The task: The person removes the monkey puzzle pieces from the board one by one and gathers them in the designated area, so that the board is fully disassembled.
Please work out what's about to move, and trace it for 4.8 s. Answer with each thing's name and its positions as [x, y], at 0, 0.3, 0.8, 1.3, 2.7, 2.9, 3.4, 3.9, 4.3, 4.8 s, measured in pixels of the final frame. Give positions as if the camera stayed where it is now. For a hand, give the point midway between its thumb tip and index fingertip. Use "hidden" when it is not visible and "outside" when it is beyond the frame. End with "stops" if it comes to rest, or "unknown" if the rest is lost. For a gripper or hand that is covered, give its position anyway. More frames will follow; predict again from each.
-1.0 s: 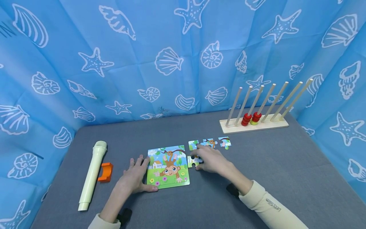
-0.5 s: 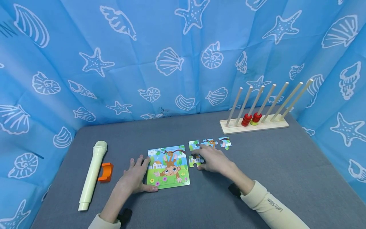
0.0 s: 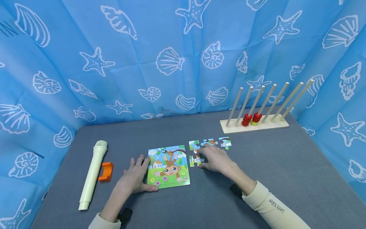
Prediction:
right hand: [201, 161] [202, 161] [203, 160] [200, 160] [167, 169] stops

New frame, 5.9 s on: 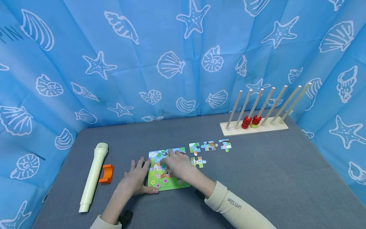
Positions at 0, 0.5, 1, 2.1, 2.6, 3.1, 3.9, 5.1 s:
puzzle piece with monkey body: [166, 169] [167, 168] [171, 169] [213, 163] [212, 160] stops
right hand: [166, 168] [166, 167] [174, 167] [215, 163] [213, 161] [212, 162] [205, 164] [184, 168]

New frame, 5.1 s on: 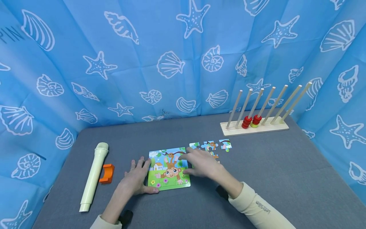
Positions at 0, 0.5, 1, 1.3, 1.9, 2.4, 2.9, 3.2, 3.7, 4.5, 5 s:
puzzle piece with monkey ear and bush: [180, 166] [180, 166] [179, 166] [179, 166] [178, 167] [179, 166] [179, 165] [181, 165] [189, 163] [224, 160] [228, 159]
right hand: [184, 167] [179, 170] [178, 170] [179, 169] [179, 169] [179, 168] [181, 168] [183, 166] [193, 164] [226, 162] [228, 161]

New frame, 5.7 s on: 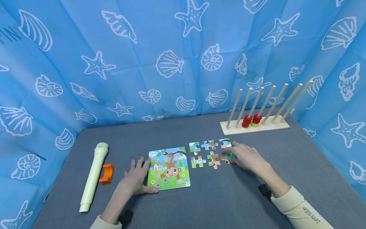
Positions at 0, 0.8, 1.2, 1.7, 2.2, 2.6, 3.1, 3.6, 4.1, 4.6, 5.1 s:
right hand: [229, 158] [216, 158] [198, 163] [173, 172] [161, 181] [160, 186] [160, 185] [158, 184] [157, 186] [155, 183] [155, 182]

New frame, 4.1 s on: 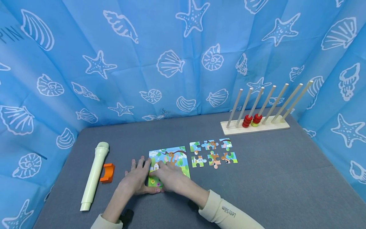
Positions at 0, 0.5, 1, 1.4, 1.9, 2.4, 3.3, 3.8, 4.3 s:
green corner puzzle piece with flowers: [156, 181] [155, 181] [154, 181] [154, 181] [162, 182] [184, 177] [199, 177] stops
right hand: [158, 185] [156, 182] [155, 181] [155, 182] [162, 178] [185, 175] [203, 178] stops

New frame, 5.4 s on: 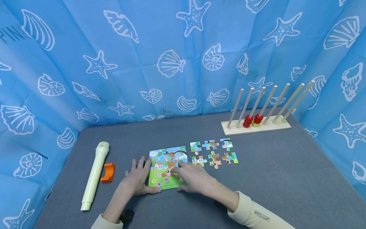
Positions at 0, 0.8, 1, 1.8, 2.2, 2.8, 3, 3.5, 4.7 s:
green puzzle piece with monkey face: [170, 179] [170, 179] [169, 180] [168, 180] [168, 181] [167, 180] [167, 180] [167, 180] [200, 175]
right hand: [177, 183] [170, 184] [170, 183] [169, 184] [170, 185] [171, 181] [170, 179] [170, 179] [205, 175]

